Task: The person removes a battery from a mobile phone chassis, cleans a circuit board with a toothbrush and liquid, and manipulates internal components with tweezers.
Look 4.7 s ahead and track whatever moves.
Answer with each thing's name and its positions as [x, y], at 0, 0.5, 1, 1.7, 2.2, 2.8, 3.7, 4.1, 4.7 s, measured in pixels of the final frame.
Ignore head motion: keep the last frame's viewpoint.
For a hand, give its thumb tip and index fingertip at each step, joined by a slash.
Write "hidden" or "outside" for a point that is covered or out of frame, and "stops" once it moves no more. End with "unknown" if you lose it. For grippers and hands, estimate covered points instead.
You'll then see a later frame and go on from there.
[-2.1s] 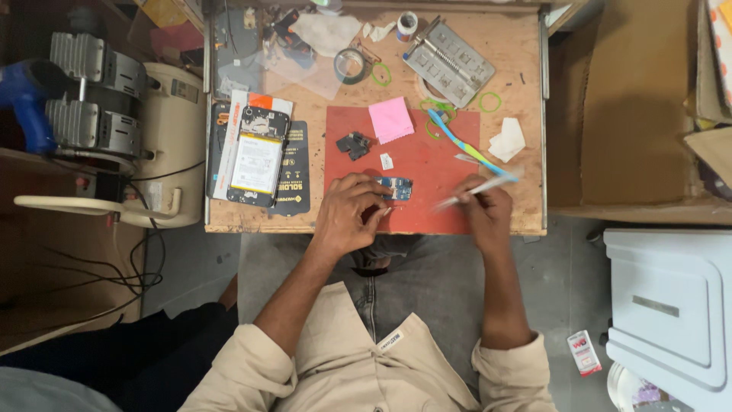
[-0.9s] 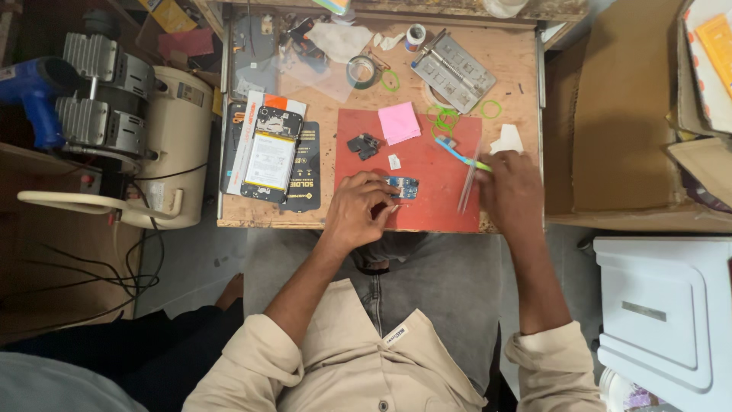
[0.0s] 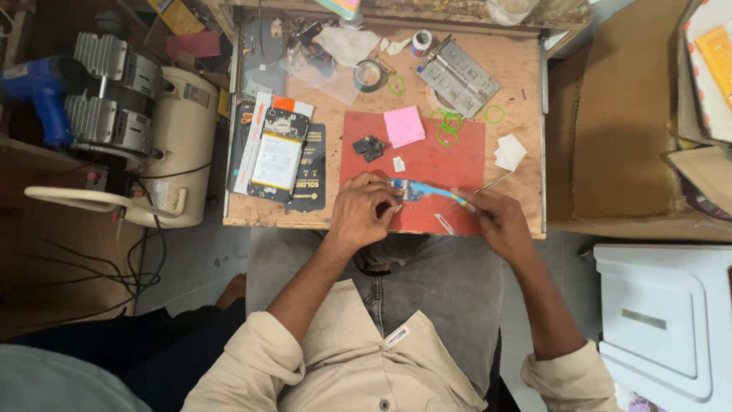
blue and green toothbrush: [455, 198] [461, 201] [466, 197] [457, 208] [453, 207] [466, 195] [443, 165] [459, 173] [459, 173]
right hand: [476, 213]/[454, 192] [481, 211]/[460, 191] [479, 208]/[463, 191] [475, 212]/[456, 192] [474, 215]/[455, 194] [477, 202]/[467, 186] [445, 183]/[445, 169] [406, 209]/[407, 200] [409, 209]/[408, 199]

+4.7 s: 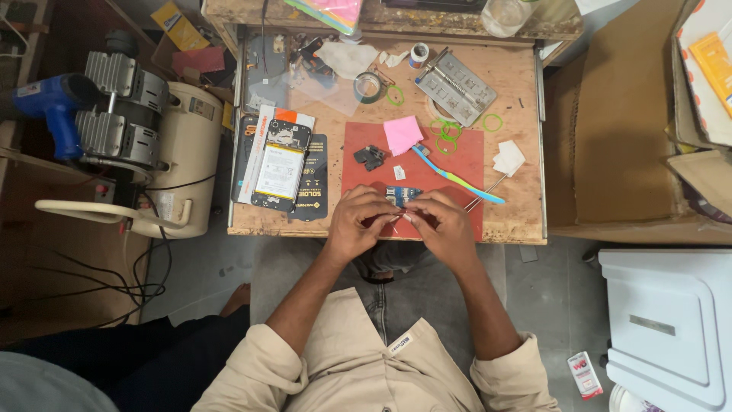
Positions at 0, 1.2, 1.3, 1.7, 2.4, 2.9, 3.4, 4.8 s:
left hand: [393, 217]/[397, 210] [387, 219]/[391, 214] [389, 219]/[392, 215] [396, 222]/[394, 214] [396, 223]/[394, 215] [394, 230]/[391, 222] [391, 231]/[391, 223] [396, 223]/[393, 217]
right hand: [408, 216]/[407, 205] [404, 217]/[403, 215] [404, 218]/[404, 216] [407, 219]/[404, 216] [401, 224]/[401, 218] [401, 223]/[403, 222] [400, 223]/[404, 222] [404, 220]/[404, 214]

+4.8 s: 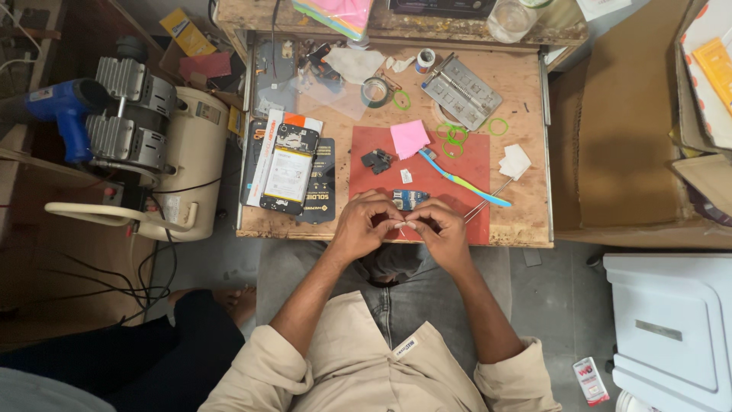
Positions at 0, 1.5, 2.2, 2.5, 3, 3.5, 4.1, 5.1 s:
blue and green toothbrush: [462, 182] [440, 210] [420, 215] [425, 209] [421, 216] [427, 214] [427, 218] [435, 213]
left hand: [401, 225]/[399, 220] [383, 208]/[383, 202] [381, 206]/[380, 202] [380, 206]/[379, 201] [380, 205]/[380, 198] stops
right hand: [409, 223]/[410, 217] [448, 220]/[449, 211] [435, 225]/[436, 215] [436, 221]/[438, 211] [435, 224]/[437, 213] [442, 217]/[443, 208] [445, 220]/[445, 210] [451, 219]/[454, 214]

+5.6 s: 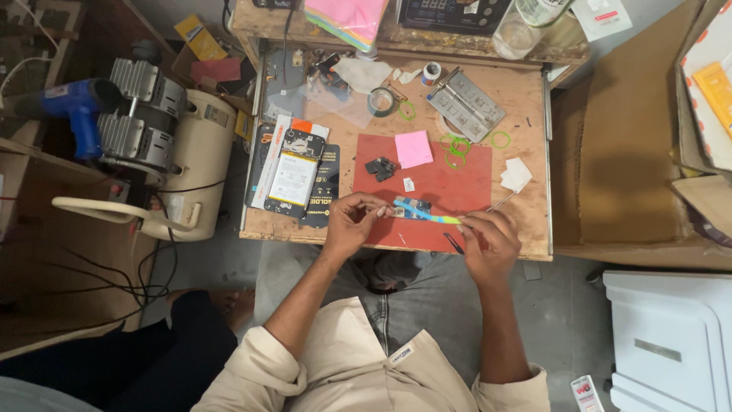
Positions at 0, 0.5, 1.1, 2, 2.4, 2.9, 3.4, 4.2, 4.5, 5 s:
blue and green toothbrush: [447, 220] [438, 219] [438, 221] [439, 221] [442, 221] [438, 222] [456, 202] [464, 206] stops
right hand: [459, 223]/[461, 218] [453, 224]/[456, 217] [454, 226]/[455, 219] [458, 226]/[461, 217] [459, 223]/[460, 218] [458, 225]/[459, 220] [462, 214]/[466, 206] [409, 254]/[412, 249] [406, 270]/[407, 263] [406, 257]/[417, 252]

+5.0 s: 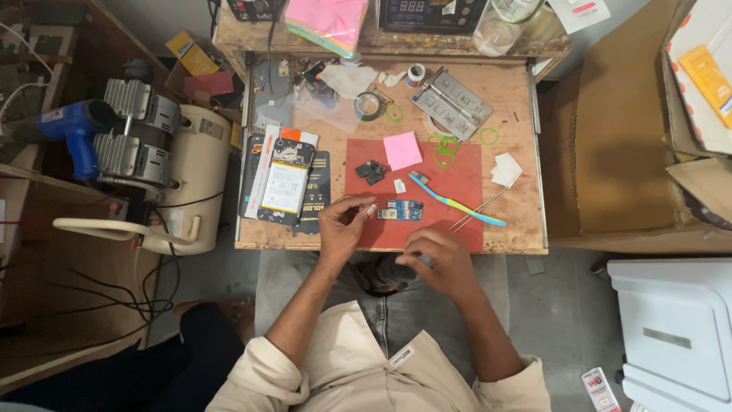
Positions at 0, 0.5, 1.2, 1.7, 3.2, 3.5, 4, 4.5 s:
blue and green toothbrush: [455, 204] [459, 194] [436, 212] [449, 211] [445, 213] [459, 192] [482, 171] [482, 171]
small blue circuit board: [401, 211] [403, 209] [414, 203] [421, 204] [416, 203] stops
left hand: [372, 207]/[374, 200] [361, 192]/[360, 184] [392, 220]/[392, 201] [396, 217]/[394, 200] [399, 214]/[394, 210] [399, 216]/[394, 206] stops
right hand: [399, 257]/[409, 251] [457, 198]/[459, 190] [443, 213]/[448, 208] [457, 210]/[464, 207] [459, 215]/[466, 214] [476, 196]/[474, 188] [508, 82]/[561, 38] [512, 15]/outside

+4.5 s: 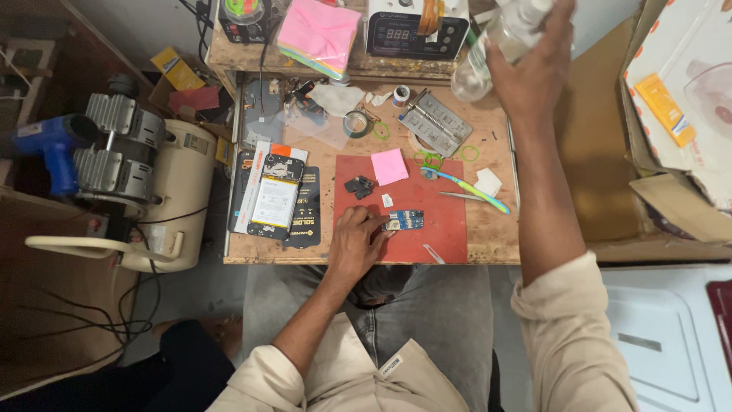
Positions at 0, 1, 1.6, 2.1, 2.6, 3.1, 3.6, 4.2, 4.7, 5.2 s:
clear plastic spray bottle: [499, 48] [438, 294] [447, 291] [456, 294] [455, 296] [557, 120] [505, 23] [505, 23] [499, 22] [499, 22]
right hand: [493, 47]/outside [411, 264]/[424, 217] [422, 262]/[438, 217] [433, 263]/[451, 220] [430, 268]/[446, 224] [557, 118]/[660, 76] [492, 32]/outside [486, 56]/outside [478, 159]/[483, 141] [470, 193]/[474, 183]

